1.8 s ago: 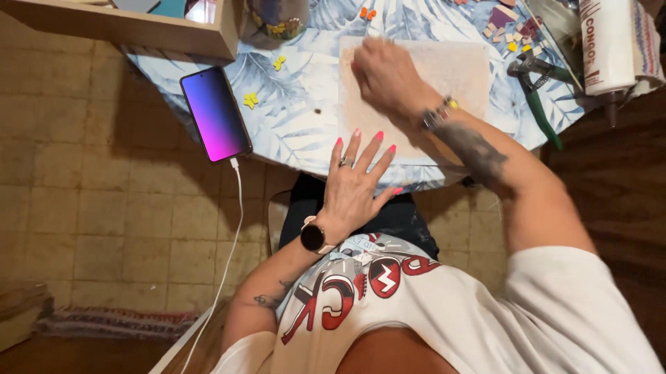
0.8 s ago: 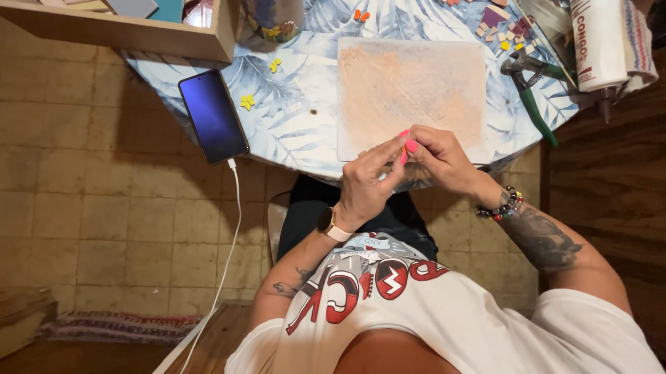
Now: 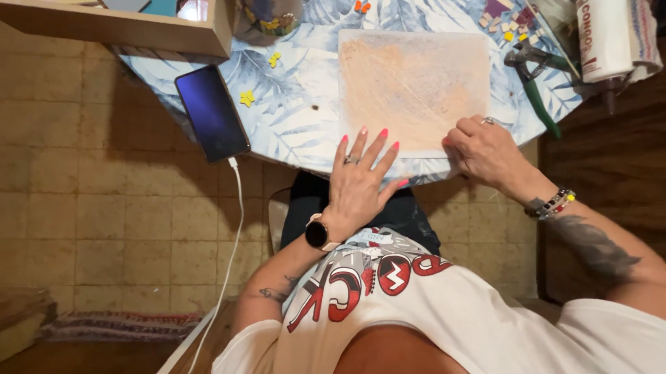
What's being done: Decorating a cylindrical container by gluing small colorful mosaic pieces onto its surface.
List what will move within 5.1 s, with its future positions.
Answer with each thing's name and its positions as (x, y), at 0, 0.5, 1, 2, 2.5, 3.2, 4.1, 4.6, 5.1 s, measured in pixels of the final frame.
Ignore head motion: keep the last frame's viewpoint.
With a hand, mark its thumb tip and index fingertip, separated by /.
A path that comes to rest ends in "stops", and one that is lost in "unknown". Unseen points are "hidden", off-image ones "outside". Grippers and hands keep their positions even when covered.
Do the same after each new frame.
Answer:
dusty sandpaper sheet: (414, 93) (429, 90) (425, 86) (411, 95) (418, 97) stops
left hand: (404, 179)/(398, 147) (404, 193)/(397, 148) (403, 195)/(394, 145) (400, 194)/(396, 149) (399, 197)/(395, 147) (412, 168)/(407, 130) (387, 124)/(391, 99) (393, 131)/(391, 95) (376, 126)/(369, 81)
right hand: (446, 146)/(455, 145) (371, 91)/(380, 105) (356, 67)/(367, 85) (447, 141)/(450, 148) (337, 46)/(351, 54) (433, 145)/(435, 147) (396, 115)/(388, 133) (390, 106)/(391, 121) (371, 103)/(371, 122)

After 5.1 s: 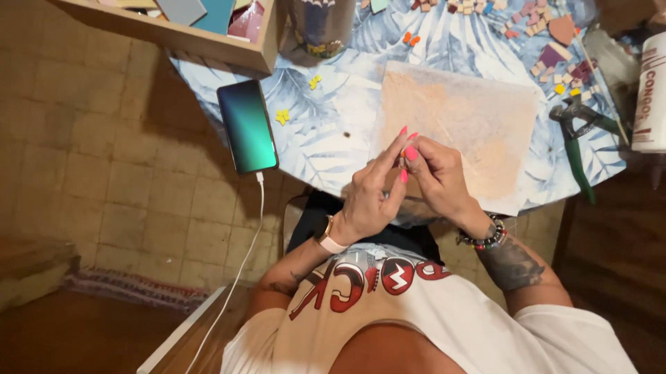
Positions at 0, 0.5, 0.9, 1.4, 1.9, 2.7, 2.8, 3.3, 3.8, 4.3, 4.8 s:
dusty sandpaper sheet: (456, 135) (456, 135) (456, 135) (455, 137) (461, 137) (460, 135) (460, 135) (460, 135) (460, 135) (460, 135) (460, 148)
small orange mosaic petal: hidden hidden hidden hidden hidden (428, 146) (428, 146) (430, 98) (431, 54) stops
left hand: (406, 175)/(408, 132) (408, 173)/(411, 130) (389, 163)/(392, 125) (421, 206)/(434, 177) (429, 214)/(431, 180) (422, 162)/(435, 131) (421, 162)/(434, 131) (423, 173)/(427, 135) (365, 157)/(434, 142) (407, 211)/(393, 160) (370, 183)/(363, 149)
right hand: (405, 150)/(401, 166) (404, 145)/(403, 158) (426, 42)/(432, 56) (414, 80)/(430, 84) (492, 180)/(494, 175) (434, 146)/(437, 160) (434, 145)/(437, 161) (448, 57)/(451, 66) (415, 190)/(398, 157) (548, 160)/(569, 145) (537, 168)/(538, 155)

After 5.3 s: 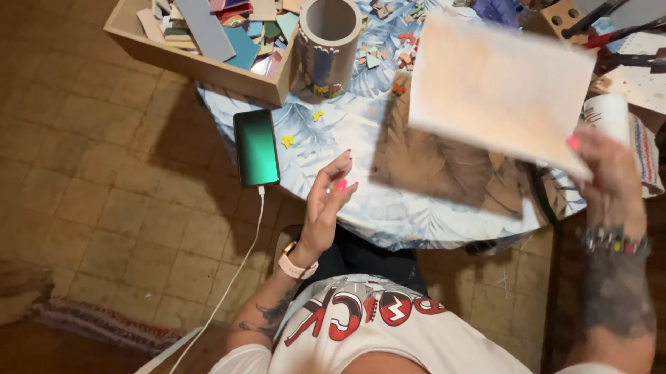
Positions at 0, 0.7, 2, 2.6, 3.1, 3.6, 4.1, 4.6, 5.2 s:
grey cylindrical container with mosaic flowers: (329, 47) (329, 47) (329, 47) (329, 47) (329, 39) (333, 35) (413, 123) (420, 167) (420, 161)
left hand: (352, 188)/(348, 161) (334, 163)/(342, 146) (390, 239)/(397, 215) (414, 179)/(419, 143) (363, 205)/(340, 229) (324, 170)/(331, 202) (384, 189)/(367, 108) (431, 147)/(420, 126) (426, 141)/(418, 132)
right hand: (571, 141)/(568, 125) outside (420, 168)/(412, 119) (425, 107)/(410, 84) (345, 68)/outside (348, 34)/(341, 1) (447, 97)/(428, 89) (448, 135)/(425, 134) (559, 121)/(603, 119)

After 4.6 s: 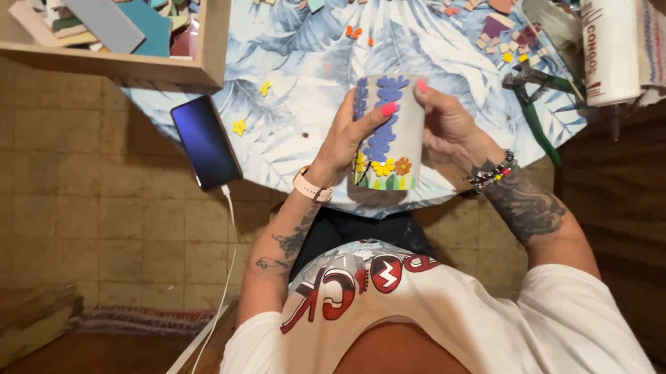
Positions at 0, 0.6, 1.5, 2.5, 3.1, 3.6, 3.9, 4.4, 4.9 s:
white glue bottle: (610, 50) (604, 16) (648, 107) (535, 139) (532, 140) (532, 136) (543, 146) (531, 152) (551, 155)
left hand: (393, 109)/(380, 81) (385, 106)/(378, 90) (403, 108)/(387, 90) (390, 111)/(393, 92) stops
right hand: (415, 84)/(391, 85) (549, 34)/(605, 20) outside/(642, 60) (473, 167)/(517, 102) (489, 168)/(506, 108) (507, 166)/(503, 105) (486, 172)/(500, 126) (475, 181)/(492, 119) (473, 146)/(477, 164)

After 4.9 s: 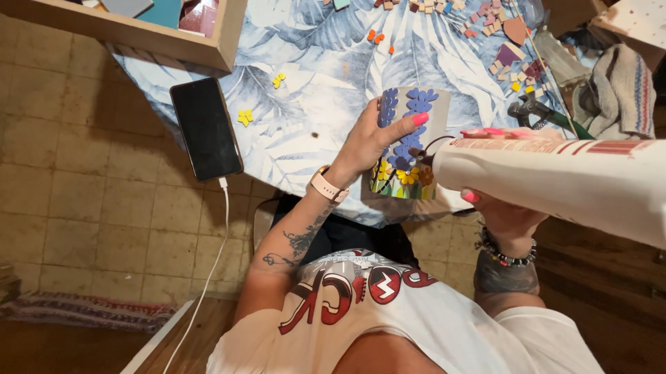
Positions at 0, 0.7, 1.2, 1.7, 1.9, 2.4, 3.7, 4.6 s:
white glue bottle: (554, 181) (555, 183) (556, 167) (548, 172) (547, 175) (561, 166) (549, 54) (549, 54)
small orange mosaic petal: (391, 50) (391, 50) (391, 50) (391, 50) (391, 50) (391, 50) (397, 43) (421, 161)
left hand: (421, 119)/(418, 102) (439, 118)/(418, 99) (425, 118)/(422, 103) (421, 116)/(418, 103) (422, 116)/(420, 102) (423, 118)/(424, 102) (423, 113)/(414, 97) (433, 115)/(404, 93)
right hand: (477, 163)/(485, 182) (502, 196)/(530, 144) (474, 190)/(523, 156) (482, 188)/(495, 129) (457, 190)/(494, 135) (504, 189)/(524, 127) (410, 46)/(404, 35) (427, 156)/(428, 157)

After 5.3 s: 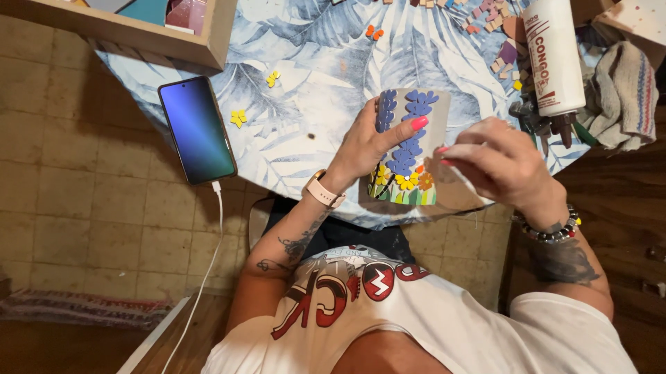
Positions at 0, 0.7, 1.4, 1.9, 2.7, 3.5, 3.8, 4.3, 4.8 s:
small orange mosaic petal: (379, 33) (379, 33) (384, 33) (396, 72) (423, 158) stops
left hand: (420, 124)/(411, 102) (415, 124)/(402, 106) (413, 125)/(397, 106) (413, 124)/(400, 103) (416, 123)/(402, 101) (421, 121)/(401, 99) (429, 120)/(396, 94) stops
right hand: (444, 164)/(443, 149) (415, 40)/(415, 41) (394, 32)/(388, 30) (392, 34)/(401, 30) (434, 165)/(427, 154) (428, 164)/(432, 152) (422, 161)/(423, 157) (431, 158)/(431, 158) (432, 159)/(433, 159)

